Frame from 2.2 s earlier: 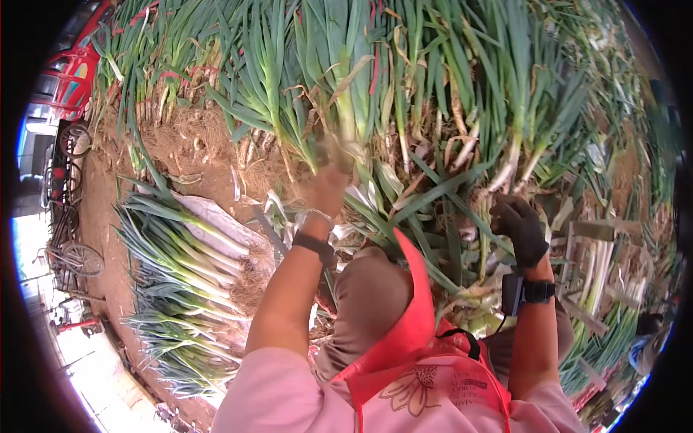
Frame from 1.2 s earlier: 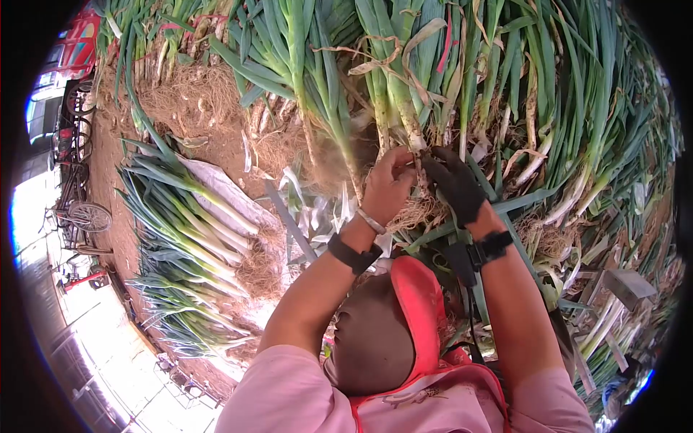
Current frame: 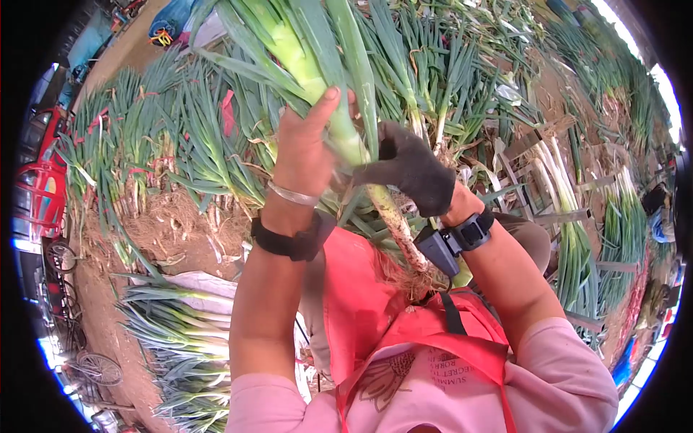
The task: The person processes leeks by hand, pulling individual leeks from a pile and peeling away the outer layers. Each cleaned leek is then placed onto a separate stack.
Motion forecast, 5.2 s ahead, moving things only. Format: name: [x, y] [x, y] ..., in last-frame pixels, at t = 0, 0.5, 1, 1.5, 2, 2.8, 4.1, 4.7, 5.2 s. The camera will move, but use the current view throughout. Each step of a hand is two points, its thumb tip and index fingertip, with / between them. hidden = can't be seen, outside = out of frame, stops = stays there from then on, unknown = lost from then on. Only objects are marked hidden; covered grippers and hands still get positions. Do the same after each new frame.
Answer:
long slender leek: [341, 130] [346, 151] [414, 113] [404, 91] [396, 141] [203, 129] [247, 146] [148, 167] [264, 143]
left hand: [336, 95]/[338, 80] [359, 103]/[367, 105] [447, 129]/[432, 105] [440, 118]/[444, 112] [508, 131]/[481, 100] [144, 44]/[150, 42] [122, 34]/outside [82, 126]/[89, 131] [137, 54]/[143, 74]
right hand: [357, 173]/[357, 148] [469, 275]/[473, 244] [466, 293]/[467, 264] [469, 289]/[486, 247] [492, 238]/[491, 229] [485, 295]/[491, 248] [376, 315]/[352, 258] [498, 297]/[492, 280] [345, 259]/[344, 228]

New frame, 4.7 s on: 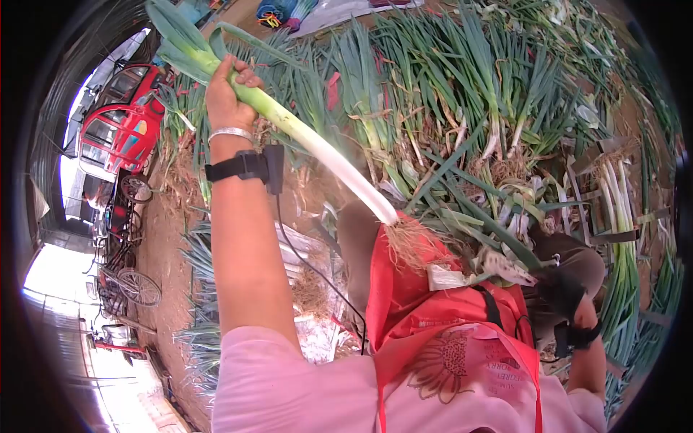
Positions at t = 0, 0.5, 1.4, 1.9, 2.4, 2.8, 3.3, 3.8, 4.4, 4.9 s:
long slender leek: [265, 106] [342, 93] [268, 104] [281, 69] [314, 38] [306, 54] [244, 75] [224, 189] [262, 208] [272, 214]
left hand: [232, 55]/[237, 60] [308, 18]/[305, 28] [214, 58]/[221, 60] [215, 19]/[252, 5] outside outside [241, 31]/[233, 32] [216, 175]/[208, 175] [221, 186]/[221, 184] [219, 193]/[219, 183]
right hand: [533, 284]/[531, 266] [395, 145]/[399, 131] [538, 255]/[538, 243] [444, 255]/[451, 214] [479, 254]/[451, 250] [490, 230]/[470, 212] [418, 220]/[423, 203] [390, 227]/[393, 223] [386, 227]/[388, 219] [397, 213]/[399, 208]

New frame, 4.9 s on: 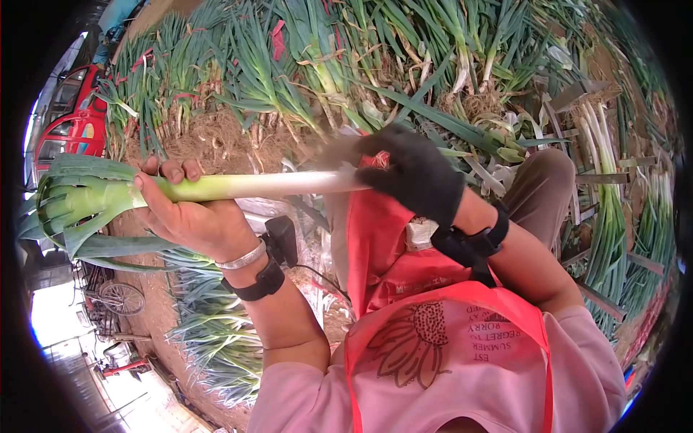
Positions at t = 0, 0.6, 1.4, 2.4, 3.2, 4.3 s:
long slender leek: [208, 188] [200, 186] [158, 267] hidden hidden hidden
thick leek: [326, 71] [326, 71] [326, 71] [326, 71] [326, 56] [424, 26]
left hand: [137, 178]/[138, 165] [146, 179]/[146, 171] [137, 262]/[135, 257] [311, 110]/[305, 109] [334, 60]/[335, 65] outside
right hand: [373, 157]/[374, 151] [440, 125]/[438, 117] [347, 150]/[338, 117] [411, 92]/[410, 90] [364, 90]/[366, 81] [431, 65]/[422, 38]

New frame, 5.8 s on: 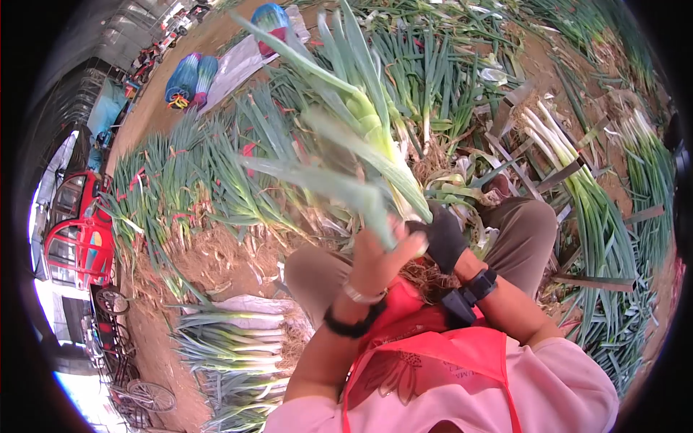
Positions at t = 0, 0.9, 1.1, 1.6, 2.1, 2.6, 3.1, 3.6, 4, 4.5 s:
thick leek: [379, 146] [341, 160] [339, 164] [345, 186] [314, 199] [257, 178] [266, 135] [297, 189] [294, 171] [272, 185]
left hand: [407, 233]/[399, 233] [333, 144]/[337, 127] [331, 146]/[332, 124] [327, 162]/[330, 142] [292, 154]/[297, 155] [230, 142]/[238, 150] [227, 94]/[224, 98] [270, 157]/[270, 163] [270, 144]/[264, 148] [243, 158]/[243, 161]
right hand: [407, 226]/[413, 205] [353, 182]/[342, 155] [341, 183]/[334, 153] [427, 218]/[442, 212] [384, 198]/[372, 201] [480, 229]/[475, 224] [362, 207]/[355, 173] [385, 241]/[396, 232] [371, 201]/[350, 163] [414, 241]/[401, 218]

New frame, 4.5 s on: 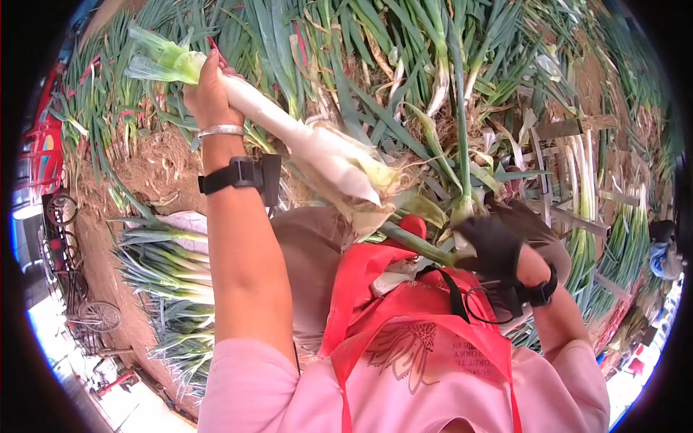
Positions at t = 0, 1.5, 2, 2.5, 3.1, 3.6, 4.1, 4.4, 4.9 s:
thick leek: [254, 104] [282, 115] [255, 80] [361, 88] [406, 164] [469, 156] [409, 225] [191, 202] [164, 162]
left hand: [216, 54]/[214, 58] [239, 52]/[235, 58] [207, 51]/[234, 45] [297, 75]/[354, 34] [412, 203]/[421, 119] [435, 165]/[473, 144] [444, 208]/[424, 147] [90, 141]/[213, 55] [73, 92]/[103, 82]
right hand: [450, 262]/[444, 224] [398, 214]/[402, 180] [481, 263]/[486, 217] [449, 221]/[447, 206] [469, 234]/[463, 205] [532, 113]/[515, 97] [473, 341]/[577, 97] [357, 347]/[317, 185] [421, 294]/[410, 261]

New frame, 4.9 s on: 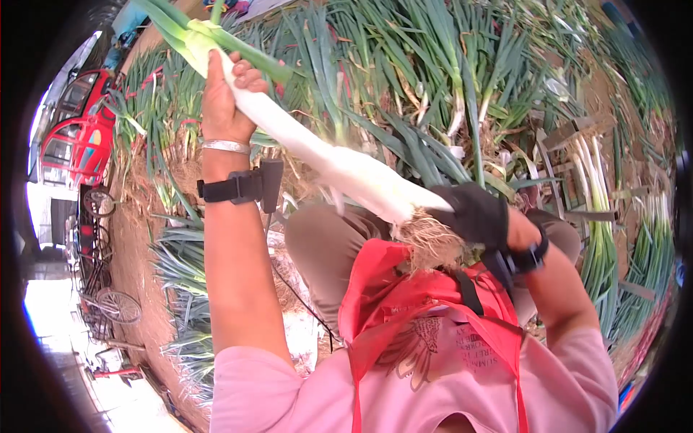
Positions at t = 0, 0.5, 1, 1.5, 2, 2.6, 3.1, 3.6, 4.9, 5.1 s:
thick leek: [265, 114] [214, 128] [272, 73] [422, 58] [408, 96] [409, 102] [439, 111] [425, 105] [426, 128] [446, 128]
left hand: [215, 54]/[239, 56] [173, 78]/[183, 91] outside [330, 197]/[306, 162] [326, 209]/[319, 198] [331, 187]/[327, 179] [306, 183]/[307, 178] [348, 211]/[346, 189] [345, 202]/[345, 193] [327, 184]/[328, 180]
right hand: [429, 216]/[420, 193] [513, 289]/[509, 271] [433, 29]/[409, 24] outside [500, 2]/outside [505, 2]/outside outside outside/[476, 15] [522, 6]/[483, 17] [534, 10]/[491, 18]

